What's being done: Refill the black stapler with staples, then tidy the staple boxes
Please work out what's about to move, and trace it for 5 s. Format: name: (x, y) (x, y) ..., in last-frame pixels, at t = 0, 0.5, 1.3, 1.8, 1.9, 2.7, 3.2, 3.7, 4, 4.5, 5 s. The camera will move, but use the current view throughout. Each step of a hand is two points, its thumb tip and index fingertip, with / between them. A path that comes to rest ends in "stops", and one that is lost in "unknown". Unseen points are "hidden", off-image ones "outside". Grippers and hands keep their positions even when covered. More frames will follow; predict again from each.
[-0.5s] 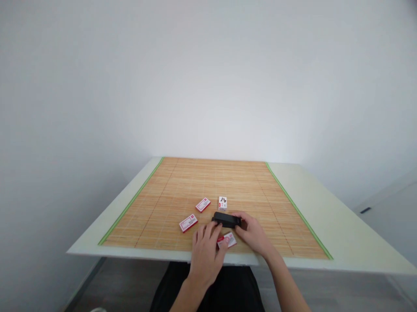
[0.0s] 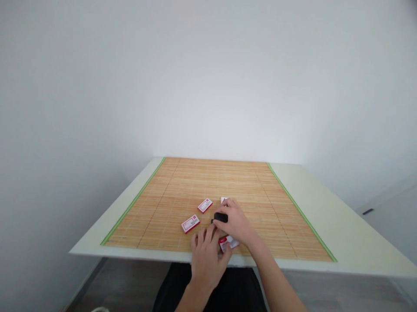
black stapler: (225, 219) (236, 222) stops
red and white staple box: (229, 243) (229, 243) (228, 244) (228, 242) (227, 241) (225, 239) (223, 239) (218, 237) (217, 238) (227, 238) (221, 237)
left hand: (226, 244)/(226, 229) (225, 243)/(222, 226) (226, 253)/(227, 242) (217, 250)/(216, 239) (216, 248)/(215, 239) (220, 244)/(216, 224) (218, 246)/(215, 225) (212, 246)/(216, 237) (212, 245)/(214, 238) (215, 246)/(216, 233) (219, 244)/(217, 228)
right hand: (217, 219)/(216, 215) (268, 221)/(263, 216) (241, 242)/(236, 247) (235, 250)/(232, 233) (234, 250)/(229, 236) (222, 222)/(220, 222) (218, 218)/(217, 219) (220, 240)/(217, 241) (221, 240)/(218, 242) (240, 235)/(239, 236) (230, 233)/(230, 235)

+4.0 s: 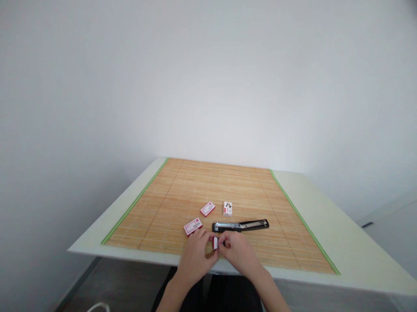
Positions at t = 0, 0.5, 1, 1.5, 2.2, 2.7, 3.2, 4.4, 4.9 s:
black stapler: (239, 226) (239, 226) (239, 226) (238, 225) (224, 226) (242, 230) stops
red and white staple box: (207, 209) (207, 209) (207, 209) (207, 209) (207, 209) (207, 209) (207, 209) (207, 211) (184, 207)
red and white staple box: (220, 244) (230, 244) (224, 243) (224, 244) (224, 244) (224, 244) (201, 234) (208, 229) (184, 221)
left hand: (214, 250)/(217, 243) (217, 252)/(219, 239) (222, 250)/(220, 233) (220, 245)/(220, 231) (219, 244)/(220, 233) (221, 251)/(219, 243) (201, 239)/(197, 220) (212, 228)/(209, 212) (189, 219)/(184, 207)
right hand: (223, 246)/(220, 248) (243, 241)/(242, 242) (234, 239)/(232, 241) (265, 225)/(261, 217) (220, 228)/(217, 221) (239, 231)/(239, 227) stops

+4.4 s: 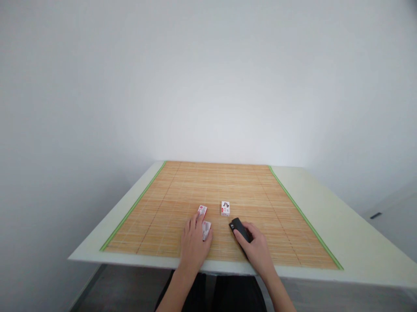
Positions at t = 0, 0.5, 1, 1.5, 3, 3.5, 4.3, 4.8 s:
black stapler: (240, 231) (241, 230) (241, 230) (241, 230) (180, 221) stops
red and white staple box: (201, 212) (177, 209) (167, 208) stops
red and white staple box: (206, 230) (182, 223) (171, 224) stops
small white box with black print: (225, 208) (225, 208) (222, 205) (186, 209) (175, 208) stops
left hand: (209, 229)/(206, 213) (187, 220)/(181, 209) (223, 214)/(227, 207) (189, 214)/(192, 207) (166, 217)/(167, 212) (167, 217)/(166, 210) (167, 223)/(167, 211) (219, 233)/(220, 217)
right hand: (237, 231)/(237, 226) (237, 231)/(237, 226) (238, 230)/(237, 225) (237, 230)/(237, 226) (180, 239)/(183, 220) (181, 239)/(183, 220) (225, 228)/(222, 214) (229, 232)/(231, 215)

